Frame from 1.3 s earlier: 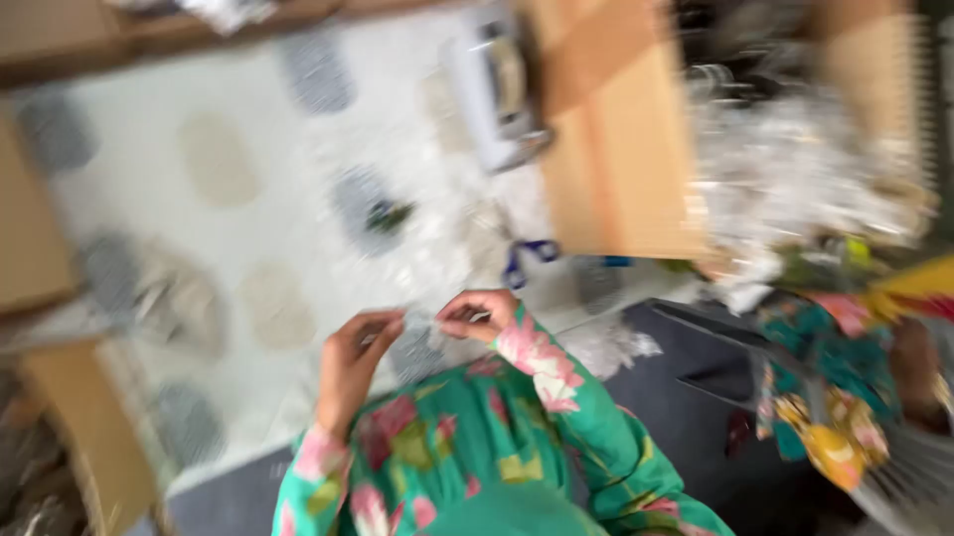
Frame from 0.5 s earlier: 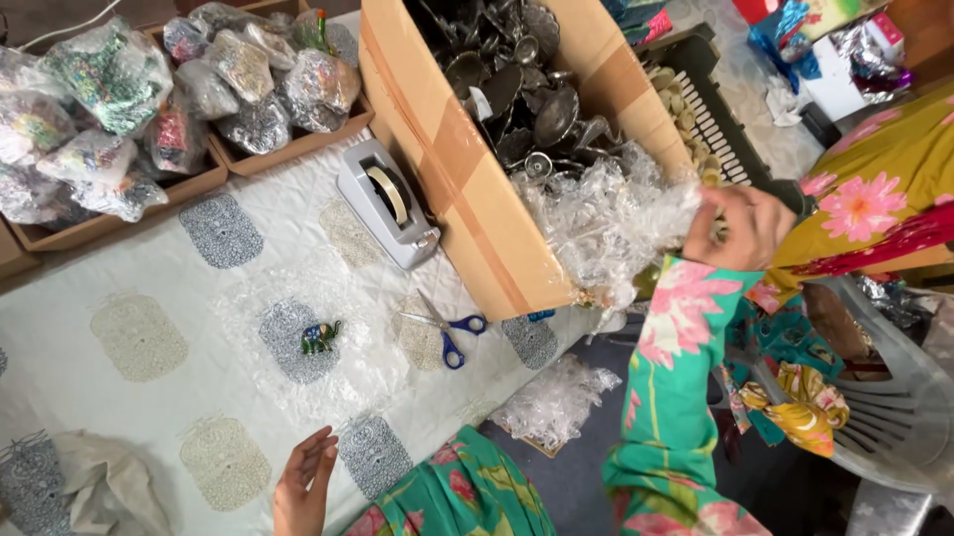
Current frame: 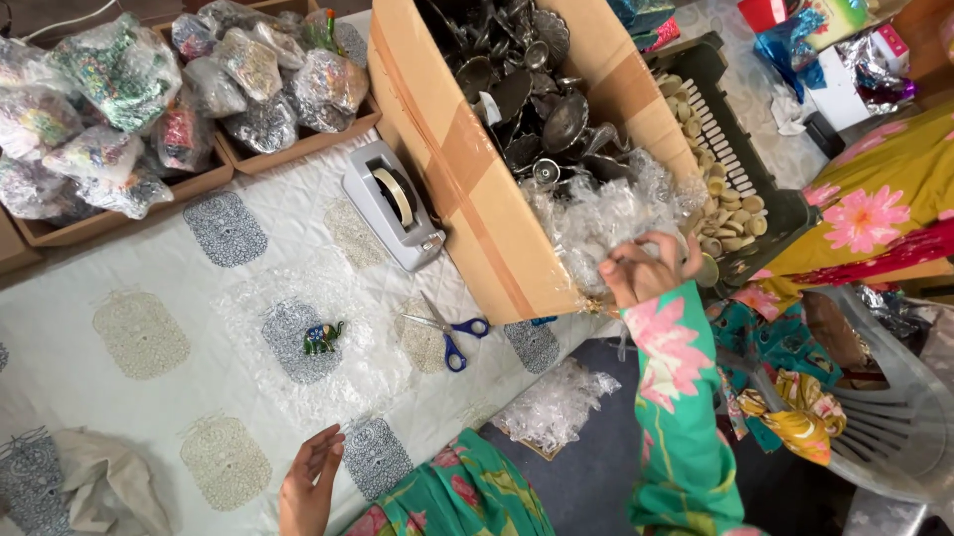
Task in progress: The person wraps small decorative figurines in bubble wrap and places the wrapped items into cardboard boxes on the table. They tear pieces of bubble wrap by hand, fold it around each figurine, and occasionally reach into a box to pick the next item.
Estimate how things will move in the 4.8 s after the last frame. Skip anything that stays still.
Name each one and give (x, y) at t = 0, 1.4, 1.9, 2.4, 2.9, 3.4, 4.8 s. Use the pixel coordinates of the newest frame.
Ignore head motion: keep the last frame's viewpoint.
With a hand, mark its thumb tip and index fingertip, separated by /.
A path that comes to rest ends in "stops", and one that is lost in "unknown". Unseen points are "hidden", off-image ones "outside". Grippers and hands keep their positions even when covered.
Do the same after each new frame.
blue-handled scissors: (450, 331) (450, 331) (450, 331) (450, 331) (450, 331) (450, 331) (463, 405)
clear bubble wrap sheet: (317, 339) (317, 339) (317, 339) (336, 363) (324, 349) (330, 332) (330, 336)
left hand: (337, 446)/(334, 428) (336, 452)/(310, 447) (330, 463)/(296, 456) (328, 461)/(301, 457) (305, 447)/(280, 443) (340, 449)/(336, 439) (362, 420)/(365, 418)
right hand: (608, 261)/(610, 274) (452, 385)/(440, 372) (482, 361)/(487, 332) (431, 414)/(425, 398) (351, 384)/(314, 359) (446, 356)/(453, 324) (494, 423)/(483, 403)

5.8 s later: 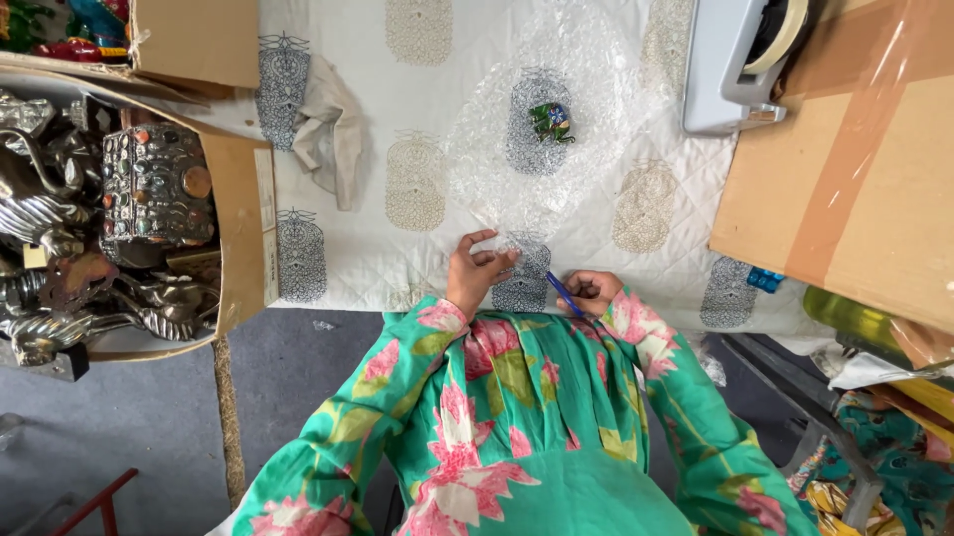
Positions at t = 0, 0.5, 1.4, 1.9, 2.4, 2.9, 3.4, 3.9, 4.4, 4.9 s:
blue-handled scissors: (555, 281) (550, 277) (538, 265) (532, 264) (521, 253) (517, 248) (499, 232) (498, 224) (490, 219) (488, 214)
left hand: (511, 255)/(494, 234) (510, 256)/(489, 232) (492, 234)/(488, 233) (476, 231)/(478, 234) (475, 230)/(477, 233) (478, 232)/(478, 235) (479, 234)/(481, 238) (481, 236)/(484, 239) (483, 243)/(487, 242) (489, 255)/(492, 258)
right hand: (562, 303)/(567, 295) (558, 301)/(568, 297) (544, 290)/(558, 288) (535, 282)/(547, 278) (528, 277)/(543, 276) (522, 268)/(534, 267) (509, 260)/(527, 257) (503, 246)/(520, 250) (497, 245)/(518, 241) (493, 238)/(513, 238)

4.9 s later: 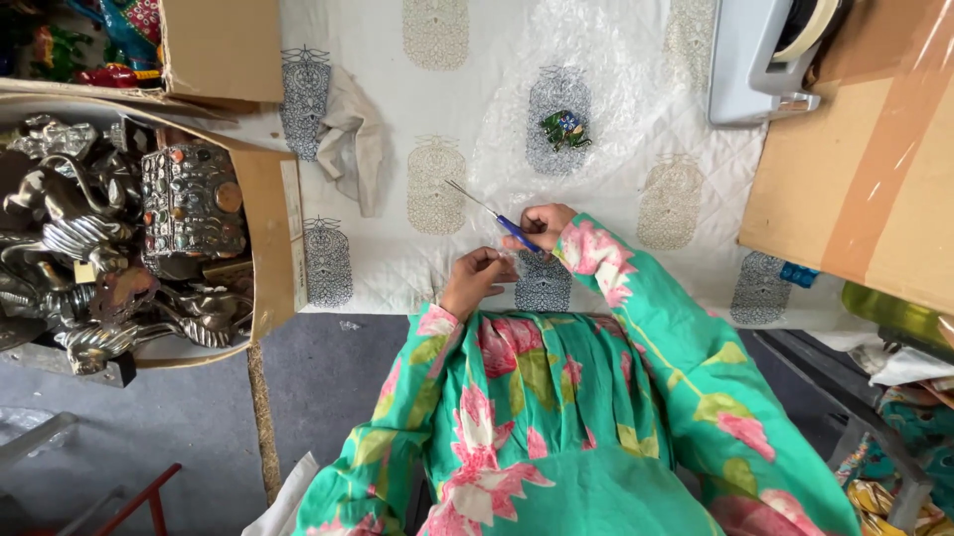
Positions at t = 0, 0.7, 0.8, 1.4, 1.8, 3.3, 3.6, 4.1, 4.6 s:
blue-handled scissors: (502, 220) (572, 252) (632, 252) (709, 217) (711, 240) stops
small bubble wrap offcut: (483, 243) (434, 218) (433, 173) (464, 175) (443, 203) outside outside outside outside
left hand: (504, 261)/(508, 263) (439, 229)/(429, 217) (437, 198)/(423, 179) (470, 179)/(462, 171) (425, 226)/(421, 225) (399, 203)/(393, 187) (400, 208)/(391, 191) (442, 245)/(436, 229) (482, 246)/(481, 232)
right hand: (508, 244)/(528, 244) (574, 283)/(581, 257) (606, 293)/(646, 227) (724, 243)/(737, 249) (645, 246)/(668, 225) outside outside outside outside

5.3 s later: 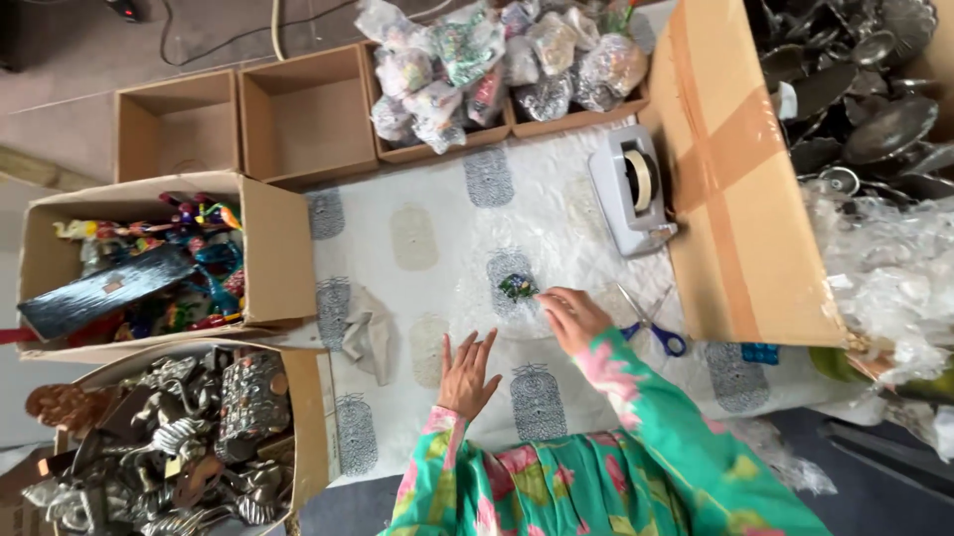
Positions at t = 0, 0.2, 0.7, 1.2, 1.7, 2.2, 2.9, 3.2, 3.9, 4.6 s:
small green painted figurine: (517, 286) (517, 286) (517, 286) (518, 287) (502, 321) (496, 312) (501, 329) (500, 329) (508, 334) (510, 338)
clear bubble wrap sheet: (514, 287) (514, 287) (521, 288) (509, 293) (497, 304) (497, 297) (500, 298) (500, 301) (504, 295) (510, 301)
left hand: (500, 377)/(490, 327) (499, 380)/(484, 328) (553, 364)/(546, 337) (507, 358)/(503, 335) (520, 400)/(510, 356) (519, 412)/(510, 366) (509, 391)/(508, 369) (497, 391)/(504, 375) (493, 380)/(495, 372) (507, 364)/(501, 348)
right hand: (547, 314)/(541, 298) (530, 294)/(526, 284) (628, 270)/(580, 265) (512, 307)/(522, 267) (510, 339)/(493, 307) (507, 330)/(486, 301) (515, 360)/(522, 343) (500, 344)/(499, 317) (516, 339)/(517, 328) (522, 354)/(517, 335)

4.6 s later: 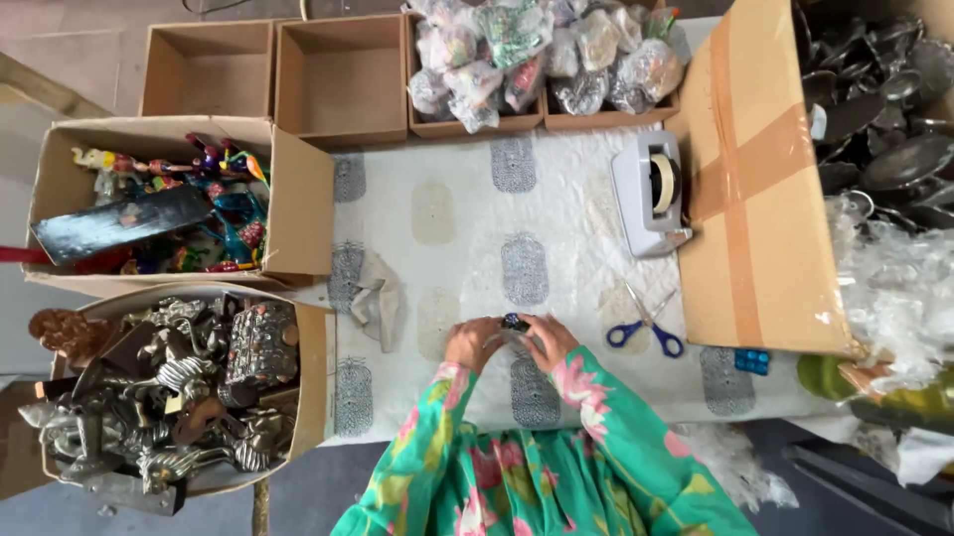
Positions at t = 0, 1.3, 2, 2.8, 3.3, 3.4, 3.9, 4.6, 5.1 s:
small green painted figurine: (514, 322) (519, 326) (528, 329) (525, 337) (531, 342) (531, 344) (525, 345) stops
clear bubble wrap sheet: (517, 286) (518, 292) (524, 298) (519, 312) (510, 320) (511, 322) (516, 318) stops
left hand: (508, 347)/(504, 331) (509, 341)/(517, 308) (505, 346)/(509, 318) (505, 354)/(509, 323) (435, 336)/(444, 313) (441, 331)/(446, 311) (517, 373)/(512, 326) (516, 370)/(509, 322) (508, 353)/(513, 332)
right hand: (524, 339)/(522, 319) (524, 340)/(531, 312) (539, 333)/(550, 326) (530, 332)/(546, 328) (534, 339)/(548, 334) (532, 341)/(550, 334) (562, 325)/(568, 297) (537, 361)/(527, 333) (534, 354)/(529, 328)

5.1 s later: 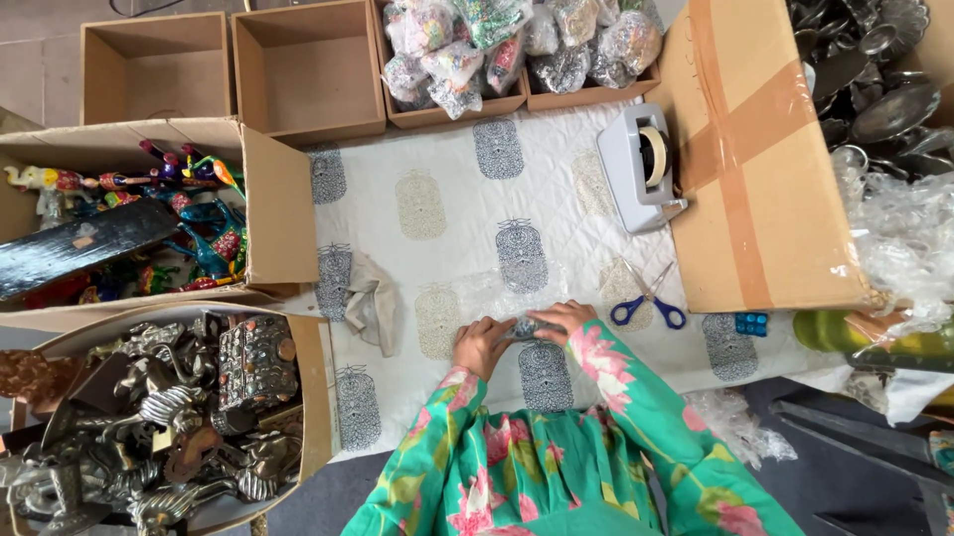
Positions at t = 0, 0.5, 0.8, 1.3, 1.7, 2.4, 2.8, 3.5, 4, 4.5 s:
clear bubble wrap sheet: (516, 304) (519, 307) (514, 315) (517, 321) (532, 314) (528, 320) (530, 325) (524, 321) (517, 326) (530, 315)
left hand: (511, 341)/(514, 319) (501, 324)/(491, 318) (494, 326)/(486, 321) (499, 301)/(489, 280) (524, 305)/(516, 294) (515, 333)/(524, 314) (507, 335)/(521, 302) (515, 337)/(512, 306) (460, 342)/(456, 337) (515, 342)/(515, 335)
right hand: (536, 339)/(528, 313) (542, 313)/(552, 305) (538, 311)/(551, 307) (537, 316)/(550, 311) (523, 350)/(522, 322) (527, 353)/(523, 334) (535, 339)/(536, 321) (533, 331)/(527, 319) stops

